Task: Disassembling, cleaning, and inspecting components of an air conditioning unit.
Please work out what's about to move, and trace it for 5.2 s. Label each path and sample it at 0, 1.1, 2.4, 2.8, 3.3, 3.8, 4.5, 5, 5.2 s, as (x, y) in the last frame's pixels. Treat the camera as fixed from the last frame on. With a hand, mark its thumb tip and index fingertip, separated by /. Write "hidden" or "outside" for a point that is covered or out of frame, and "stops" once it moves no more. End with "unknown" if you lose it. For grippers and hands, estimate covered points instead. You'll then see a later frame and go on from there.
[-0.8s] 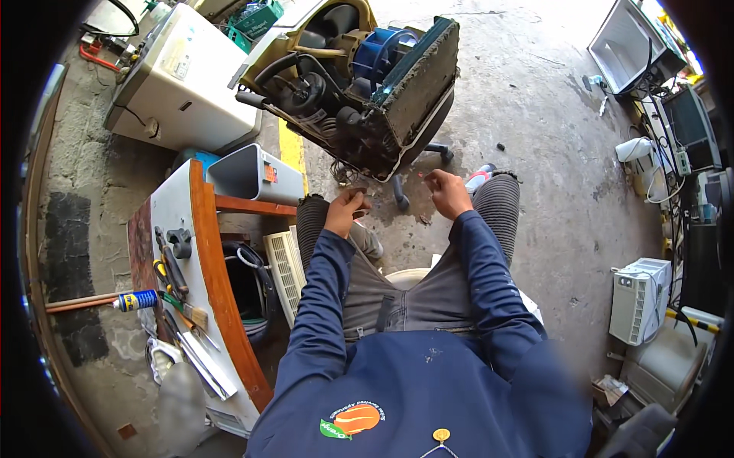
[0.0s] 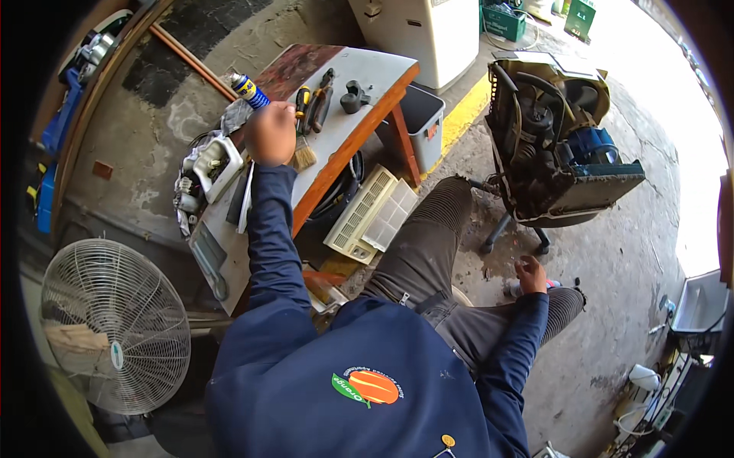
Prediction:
yellow and black screwdriver: (302, 108) (302, 108) (270, 80) (518, 256) (585, 342) (580, 350) (530, 308) (486, 277) (510, 292)
left hand: (290, 110)/(292, 111) (290, 110)/(281, 114) (274, 53)/(275, 61) (497, 244)/(522, 222) (244, 126)/(234, 132) (224, 122)/(216, 122) (479, 186)/(477, 166) (497, 195)/(503, 184) (491, 185)/(497, 178)
right hand: (517, 265)/(520, 261) (520, 268)/(523, 265) (517, 270)/(521, 265) (469, 254)/(493, 215) (599, 328)/(595, 306) (600, 338)/(597, 319) (547, 270)/(539, 264) (493, 250)/(498, 246) (503, 255)/(505, 254)

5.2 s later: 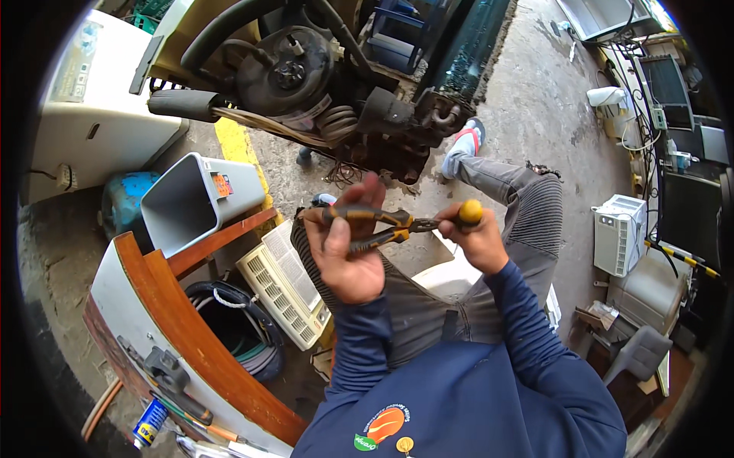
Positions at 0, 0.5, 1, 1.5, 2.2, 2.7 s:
yellow and black screwdriver: (467, 216) (465, 195) (482, 175) (500, 176) (521, 168) (538, 230)
black and orange long-nose pliers: (384, 226) (421, 261) (381, 197) (379, 193) (388, 193) (372, 187)
left hand: (353, 221)/(347, 202) (422, 284)/(423, 281) (385, 220)/(369, 217) (384, 217)/(375, 216) (394, 209)/(383, 197) (364, 211)/(360, 178)
right hand: (439, 229)/(439, 224) (445, 208)/(441, 206) (474, 158)/(464, 159) (500, 152)/(487, 155) (518, 164)/(513, 160) (533, 235)/(532, 207)

